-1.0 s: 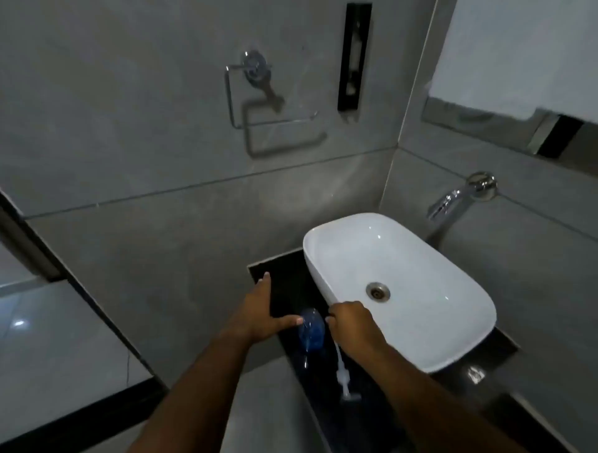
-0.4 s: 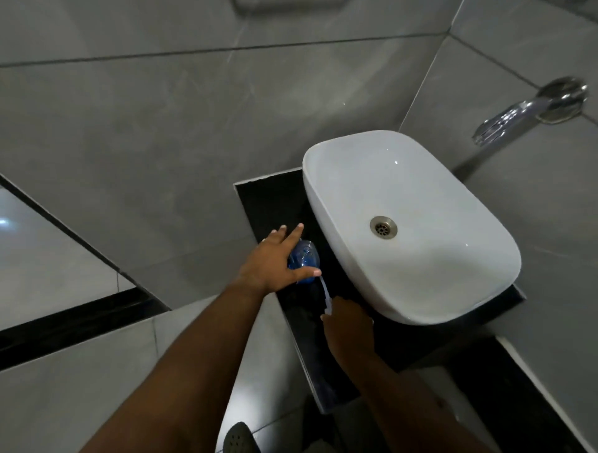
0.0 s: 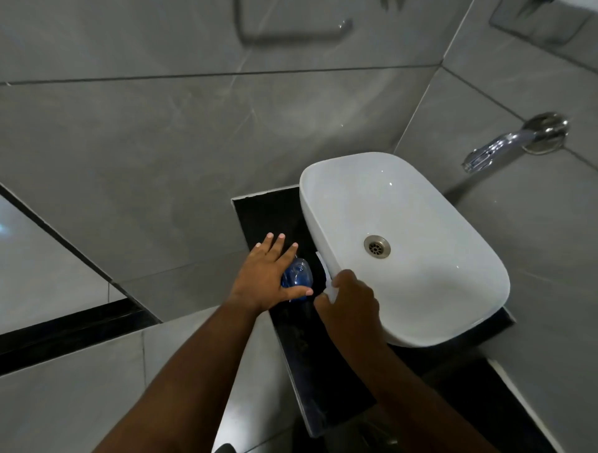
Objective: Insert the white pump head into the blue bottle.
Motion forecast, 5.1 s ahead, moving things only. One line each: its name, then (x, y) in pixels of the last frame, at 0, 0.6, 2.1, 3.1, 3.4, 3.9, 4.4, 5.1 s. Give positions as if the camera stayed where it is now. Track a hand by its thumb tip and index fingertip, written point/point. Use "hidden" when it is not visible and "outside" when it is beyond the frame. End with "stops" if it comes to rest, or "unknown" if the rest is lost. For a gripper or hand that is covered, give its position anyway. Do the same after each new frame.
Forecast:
white pump head with tube: (330, 288) (324, 255) (300, 263) stops
right hand: (322, 290)/(331, 284) (316, 259)/(317, 245) (294, 266)/(297, 249) (302, 268)/(297, 253) stops

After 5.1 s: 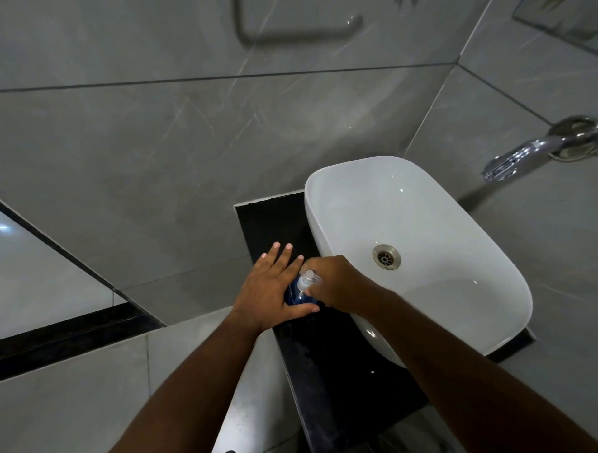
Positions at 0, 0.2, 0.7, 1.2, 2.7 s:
right hand: (303, 288)/(302, 267) (296, 287)/(303, 267) (299, 284)/(300, 268) (305, 293)/(298, 264) (302, 292)/(311, 283)

